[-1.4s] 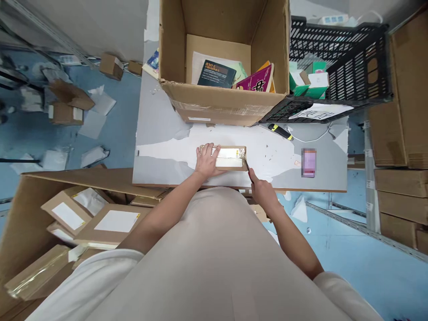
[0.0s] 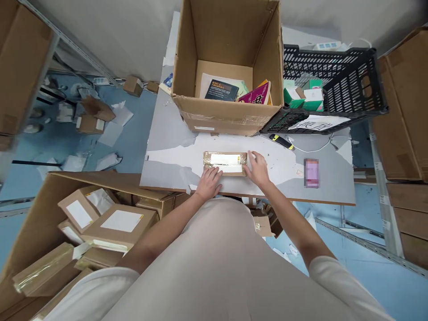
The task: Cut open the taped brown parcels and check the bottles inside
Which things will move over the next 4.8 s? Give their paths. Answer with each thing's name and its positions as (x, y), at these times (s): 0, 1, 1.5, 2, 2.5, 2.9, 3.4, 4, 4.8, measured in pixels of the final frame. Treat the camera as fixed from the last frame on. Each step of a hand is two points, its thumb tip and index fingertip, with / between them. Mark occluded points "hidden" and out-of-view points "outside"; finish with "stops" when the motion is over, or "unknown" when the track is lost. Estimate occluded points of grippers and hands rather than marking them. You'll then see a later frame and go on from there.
left hand: (220, 185)/(223, 172) (219, 184)/(221, 171) (208, 173)/(213, 155) (217, 177)/(218, 175) (215, 181)/(210, 159) (214, 180)/(210, 160) (215, 179)/(211, 168) (216, 179)/(212, 168) (214, 176)/(210, 155)
right hand: (245, 167)/(248, 153) (236, 145)/(236, 141) (238, 180)/(236, 180) (236, 178)/(234, 176) (246, 176)/(248, 173) (225, 172)/(222, 165) (235, 166)/(238, 158) (247, 174)/(246, 176) (245, 171)/(243, 161)

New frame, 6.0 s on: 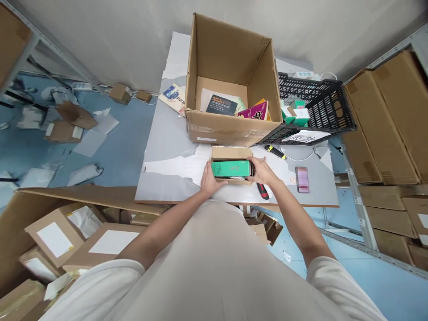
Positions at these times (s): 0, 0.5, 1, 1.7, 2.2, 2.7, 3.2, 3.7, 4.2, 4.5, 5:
small brown cardboard parcel: (231, 167) (237, 169) (243, 169) (235, 165) (239, 160) stops
green and white product box: (231, 169) (236, 171) (236, 169) (238, 164) (246, 188) (234, 190) (236, 186) (234, 182) (232, 186) (228, 188) (235, 191)
pale green bottle: hidden hidden hidden hidden hidden hidden hidden (233, 183) (230, 185) (235, 187) (258, 169)
left hand: (227, 182)/(209, 160) (228, 184)/(224, 154) (233, 186)/(228, 156) (230, 181)/(223, 156) (229, 173)/(223, 147) (233, 202)/(228, 175) (236, 194)/(234, 180) (232, 197)/(225, 184) (229, 195)/(228, 186) (231, 195)/(228, 180) (240, 199)/(228, 175)
right hand: (248, 177)/(246, 161) (250, 180)/(247, 165) (235, 175)/(238, 163) (240, 172)/(235, 159) (253, 197)/(244, 185) (237, 197)/(231, 182) (241, 188)/(233, 185) (245, 192)/(240, 188) (226, 191)/(233, 183) (235, 194)/(239, 181) (284, 177)/(287, 159)

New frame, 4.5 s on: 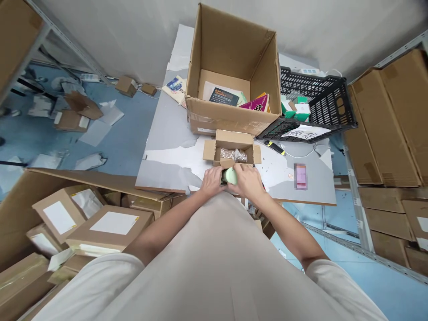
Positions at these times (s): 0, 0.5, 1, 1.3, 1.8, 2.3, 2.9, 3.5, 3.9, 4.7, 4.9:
green and white product box: (224, 177) (230, 180) hidden hidden hidden hidden (234, 182) (234, 182) (225, 178) (226, 183) (226, 183)
pale green bottle: (231, 176) (252, 156) (237, 152) (248, 154) (251, 156) (248, 153) (252, 150) (250, 152) (245, 177) (226, 182) (226, 180)
left hand: (228, 185)/(225, 170) (235, 187)/(224, 165) (249, 175)/(236, 154) (248, 178)/(235, 159) (240, 179)/(236, 164) (247, 181)/(233, 162) (234, 171)/(234, 161) (225, 173)/(231, 166) (230, 191)/(230, 171) (230, 191)/(224, 168) (228, 193)/(216, 168)
right hand: (230, 182)/(234, 170) (276, 163)/(280, 146) (272, 153)/(272, 137) (258, 135)/(256, 124) (286, 131)/(263, 125) (263, 132)/(264, 126) (271, 132)/(269, 123) (275, 138)/(271, 121) (262, 173)/(270, 159) (225, 189)/(228, 177) (227, 191)/(230, 178)

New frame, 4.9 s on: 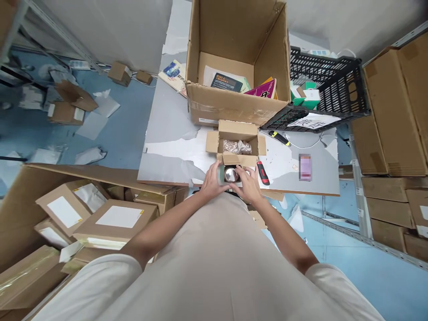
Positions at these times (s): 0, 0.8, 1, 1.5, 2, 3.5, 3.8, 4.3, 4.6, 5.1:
small brown cardboard parcel: (237, 144) (237, 144) (237, 144) (237, 144) (237, 144) (245, 139) (247, 138) (247, 136) (246, 136) (244, 141)
green and white product box: (231, 176) (234, 172) (234, 172) (234, 171) (239, 170) (315, 139) (410, 62) (332, 97) (331, 102) (332, 102)
left hand: (233, 186)/(220, 160) (228, 183)/(230, 174) (230, 182)/(226, 165) (229, 183)/(230, 167) (222, 159)/(225, 152) (223, 161)/(225, 151) (222, 160)/(225, 151) (223, 159)/(225, 150) (223, 159)/(225, 150) (223, 161)/(222, 149)
right hand: (232, 185)/(234, 171) (243, 160)/(237, 150) (239, 176)/(234, 169) (236, 185)/(232, 176) (242, 180)/(240, 170) (303, 158)/(329, 141) (391, 76)/outside (322, 103)/(335, 98) (322, 108)/(331, 106) (325, 121)/(335, 113)

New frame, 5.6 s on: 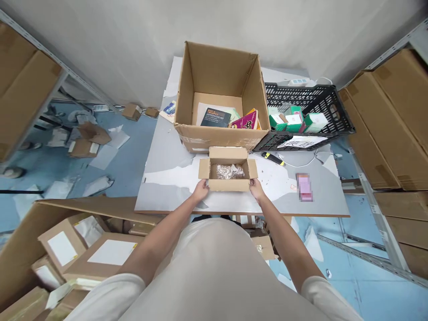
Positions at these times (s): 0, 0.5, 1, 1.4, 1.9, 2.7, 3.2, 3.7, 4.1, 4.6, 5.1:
small brown cardboard parcel: (229, 170) (224, 183) (225, 181) (223, 180) (226, 186) (297, 249) (283, 260) (283, 260) (283, 260) (283, 260) hidden
clear bubble wrap: (229, 171) (229, 171) (229, 171) (229, 171) (229, 171) (229, 171) (229, 171) (301, 201) (287, 215) hidden hidden
small white plastic packet: hidden hidden hidden hidden hidden (241, 171) (241, 171) (241, 170) (263, 186) hidden hidden
left hand: (210, 187)/(212, 178) (209, 190)/(207, 183) (210, 199)/(206, 186) (211, 192)/(203, 183) (210, 191)/(207, 182) (282, 265)/(282, 246) (288, 271)/(290, 249) (238, 177)/(241, 168) (265, 189)/(263, 187) (277, 246)/(282, 237) (213, 188)/(213, 178)
right hand: (245, 182)/(244, 175) (240, 190)/(240, 186) (237, 202)/(244, 187) (231, 193)/(251, 180) (240, 199)/(245, 190) (315, 311)/(328, 295) (309, 316)/(330, 318) (286, 207)/(292, 195) (285, 231)/(287, 222) (283, 290)/(299, 288) (246, 198)/(243, 189)

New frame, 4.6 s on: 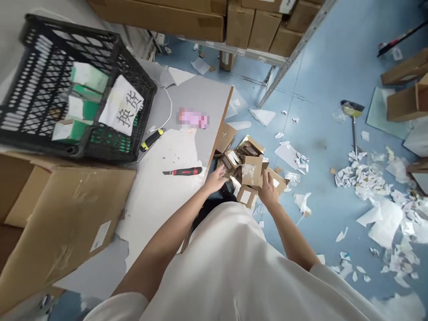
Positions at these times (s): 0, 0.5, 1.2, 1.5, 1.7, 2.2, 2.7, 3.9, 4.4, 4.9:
taped brown parcel with white label: hidden hidden (237, 317) (237, 317) (237, 317) (237, 317) (237, 317) (237, 317) (233, 310) (232, 306)
left hand: (227, 179)/(225, 166) (136, 251)/(127, 243) outside outside outside outside outside outside outside unknown
right hand: (258, 186)/(262, 170) (162, 209)/(155, 205) outside outside outside outside (143, 267)/(144, 253) (87, 310)/(87, 299) outside outside

